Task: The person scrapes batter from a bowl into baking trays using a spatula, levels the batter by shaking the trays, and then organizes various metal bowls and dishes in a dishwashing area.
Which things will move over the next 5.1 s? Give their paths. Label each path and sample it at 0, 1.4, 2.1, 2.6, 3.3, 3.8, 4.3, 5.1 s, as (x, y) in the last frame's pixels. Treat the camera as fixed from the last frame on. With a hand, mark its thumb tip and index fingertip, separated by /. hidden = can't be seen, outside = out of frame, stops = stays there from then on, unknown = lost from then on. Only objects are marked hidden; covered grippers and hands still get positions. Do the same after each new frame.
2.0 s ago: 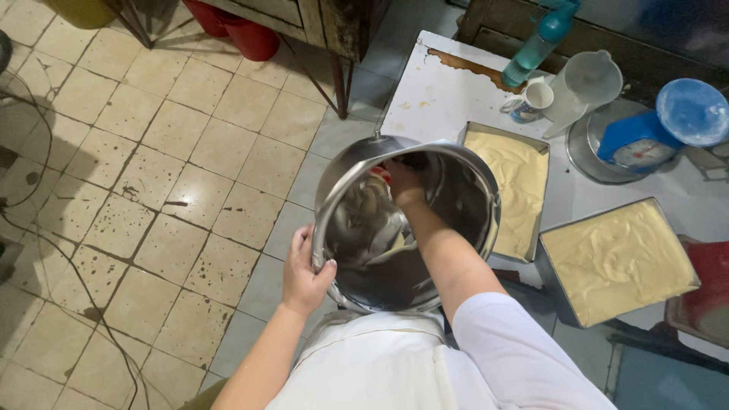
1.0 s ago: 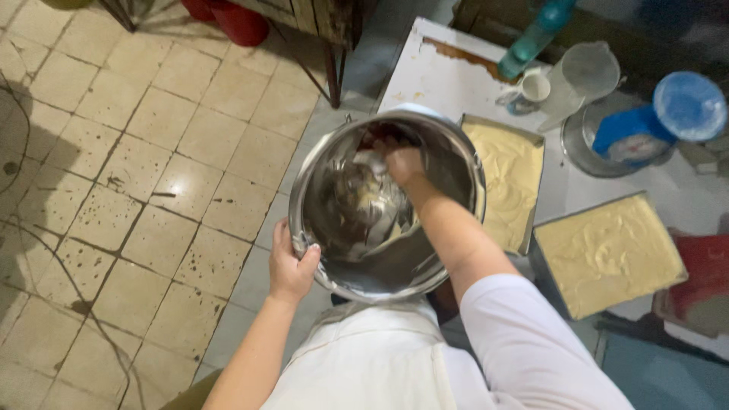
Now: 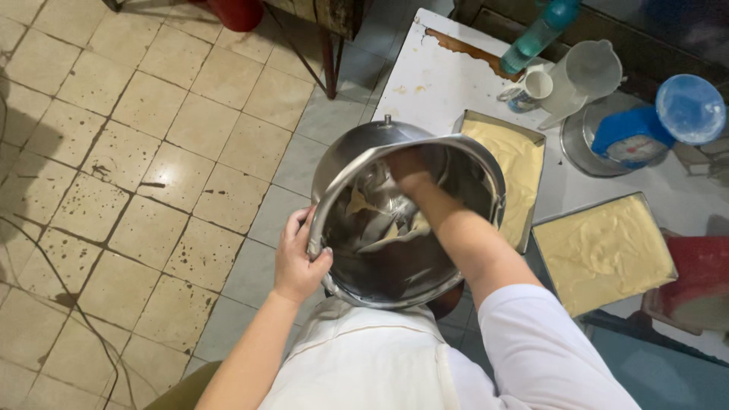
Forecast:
large steel mixing bowl: (407, 216) (392, 188) (390, 193) (418, 227) (400, 214) (401, 204) (405, 204) (405, 231)
red plastic scraper: hidden (559, 230) (499, 280) (412, 181) (343, 246) (526, 229) (508, 281) (371, 188)
left hand: (328, 252)/(319, 208) (323, 240)/(311, 223) (326, 246)/(311, 231) (349, 254)/(349, 202) (334, 229)/(324, 185) (336, 233)/(318, 204) (336, 239)/(319, 213) (330, 284)/(311, 244)
right hand: (389, 178)/(378, 162) (560, 249)/(569, 237) (502, 295)/(503, 285) (432, 192)/(422, 181) (332, 241)/(335, 227) (532, 244)/(547, 230) (504, 297)/(507, 287) (374, 194)/(367, 178)

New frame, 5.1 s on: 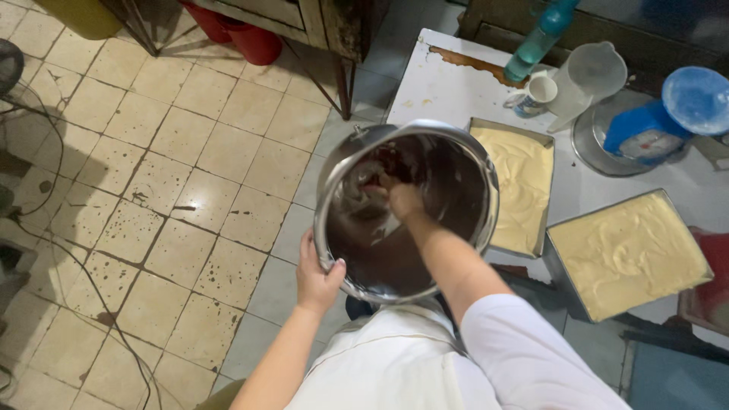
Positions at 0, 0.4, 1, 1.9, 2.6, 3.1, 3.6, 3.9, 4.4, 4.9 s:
large steel mixing bowl: (407, 212) (405, 208) (408, 205) (412, 191) (408, 187) (420, 209) (419, 212) (418, 192) (403, 185) (403, 195)
red plastic scraper: (379, 182) (389, 163) (365, 191) (367, 144) (365, 140) (385, 204) (354, 231) (362, 245) (540, 243) (512, 262)
left hand: (342, 262)/(323, 227) (340, 259)/(326, 220) (342, 256)/(328, 214) (348, 239)/(334, 203) (340, 227)/(332, 201) (346, 228)/(340, 203) (346, 235)/(337, 211) (346, 217)/(337, 205) (340, 222)/(329, 212) (342, 209)/(329, 190)
right hand: (383, 188)/(376, 174) (391, 164)/(397, 153) (373, 170)/(365, 167) (357, 136)/(366, 126) (356, 136)/(357, 129) (386, 203)/(382, 200) (357, 228)/(360, 224) (372, 240)/(375, 234) (544, 238)/(552, 242) (507, 275)/(509, 264)

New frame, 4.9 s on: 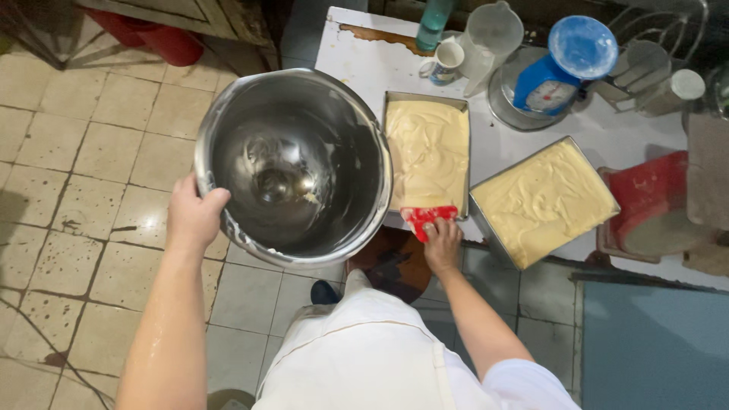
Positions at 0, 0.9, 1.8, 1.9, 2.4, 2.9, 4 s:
large steel mixing bowl: (294, 167) (299, 163) (296, 141) (296, 141) (291, 153) (309, 168) (300, 158)
red plastic scraper: (428, 220) (336, 239) (333, 215) (354, 205) (435, 211) (419, 179) (307, 214)
left hand: (225, 189)/(212, 173) (233, 132)/(230, 104) (222, 136)/(202, 105) (223, 144)/(201, 112) (225, 196)/(196, 163) (236, 211)/(218, 174) (226, 191)/(205, 167)
right hand: (426, 233)/(425, 222) (340, 226)/(328, 209) (356, 205)/(352, 189) (370, 200)/(367, 185) (437, 223)/(438, 212) (430, 188)/(434, 186) (318, 212)/(322, 197)

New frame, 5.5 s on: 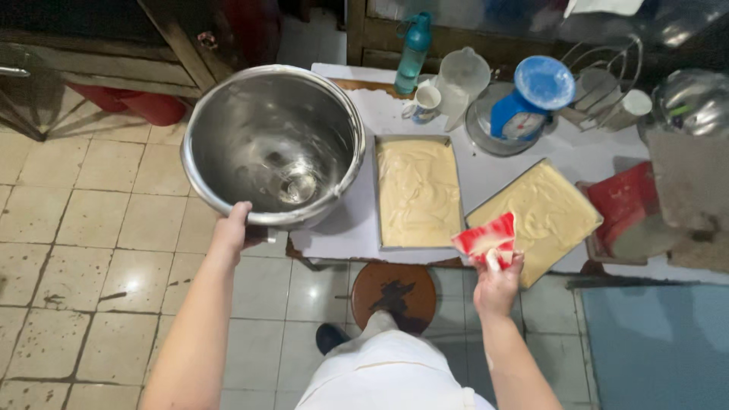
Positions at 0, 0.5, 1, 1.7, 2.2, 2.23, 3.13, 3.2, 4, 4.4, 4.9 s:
large steel mixing bowl: (273, 146) (322, 72) (328, 59) stops
red plastic scraper: (487, 240) (512, 264) (495, 294) (591, 255) (642, 274) (641, 275) (603, 184) (607, 181) (538, 177) (534, 173) (528, 178)
left hand: (248, 208)/(251, 212) (304, 112)/(288, 115) (316, 164)/(299, 152) (340, 256)/(330, 230) (336, 395)/(323, 387) (333, 395)/(320, 387) (413, 382)/(392, 376) (416, 382)/(396, 378) outside outside outside
right hand: (493, 252)/(502, 251) (518, 279)/(530, 267) (497, 307)/(510, 297) (595, 264)/(602, 252) (647, 287)/(648, 274) (646, 288)/(647, 275) (617, 193)/(614, 179) (621, 190)/(617, 175) (553, 181)/(546, 170) (545, 176)/(535, 164) (542, 179)/(531, 167)

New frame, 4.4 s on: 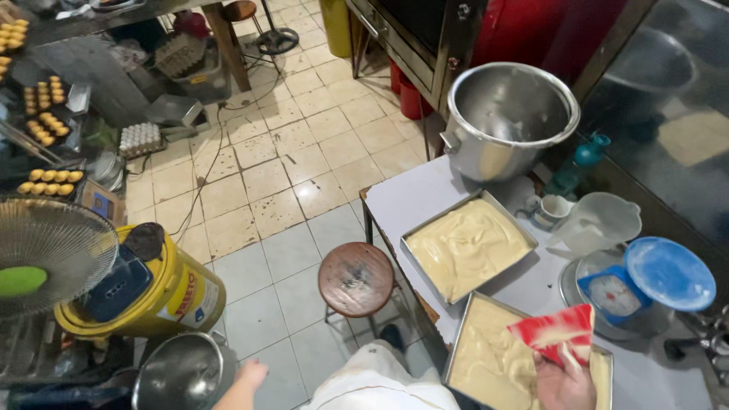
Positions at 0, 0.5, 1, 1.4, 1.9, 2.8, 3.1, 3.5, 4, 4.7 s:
red plastic scraper: (557, 333) (549, 332) (543, 309) (532, 298) (573, 342) (597, 386) outside outside outside outside
round wooden stool: (357, 279) (357, 279) (357, 279) (357, 279) (253, 298) (281, 267) stops
left hand: (275, 361)/(261, 348) (251, 355)/(227, 338) (233, 384)/(213, 372) (248, 396)/(242, 383) (315, 313)/(305, 297) (324, 311)/(322, 298) (408, 232)/(414, 222) (446, 223)/(454, 221) (479, 218)/(486, 213) (448, 280)/(461, 282)
right hand: (564, 345)/(567, 327) (560, 346)/(563, 329) (551, 323)/(554, 313) (543, 313)/(546, 300) (586, 357)/(586, 341) (607, 406)/(608, 390) outside outside outside outside

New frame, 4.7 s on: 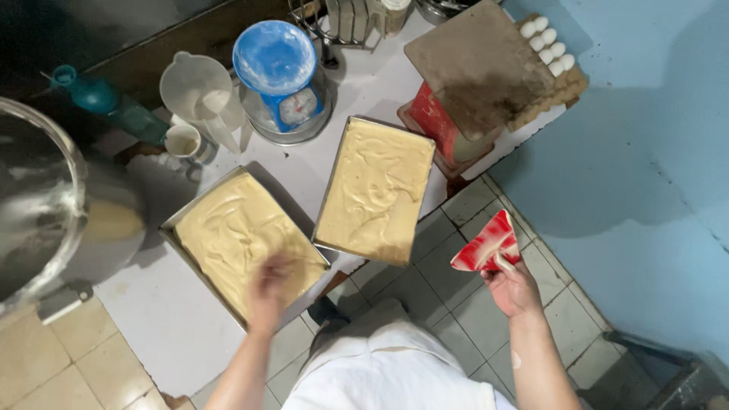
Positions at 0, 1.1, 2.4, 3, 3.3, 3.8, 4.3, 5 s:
red plastic scraper: (490, 246) (409, 168) (385, 185) (400, 170) (388, 194) (408, 179) (468, 107) (536, 4)
rectangular baking tray of batter: (245, 246) (232, 251) (211, 271) stops
rectangular baking tray of batter: (375, 191) (375, 191) (354, 233) (353, 225) (352, 246) (356, 231) (405, 164) (496, 52)
left hand: (281, 278)/(280, 260) (273, 289)/(263, 301) (299, 294)/(312, 274) (288, 311)/(280, 295) (285, 320)/(291, 297) (280, 314)/(275, 286) (279, 236)/(281, 205) (397, 84)/(393, 84)
right hand: (502, 256)/(501, 242) (423, 165)/(412, 159) (390, 169)/(383, 166) (411, 155)/(398, 152) (400, 173)/(392, 169) (422, 164)/(409, 158) (490, 83)/(475, 72) outside

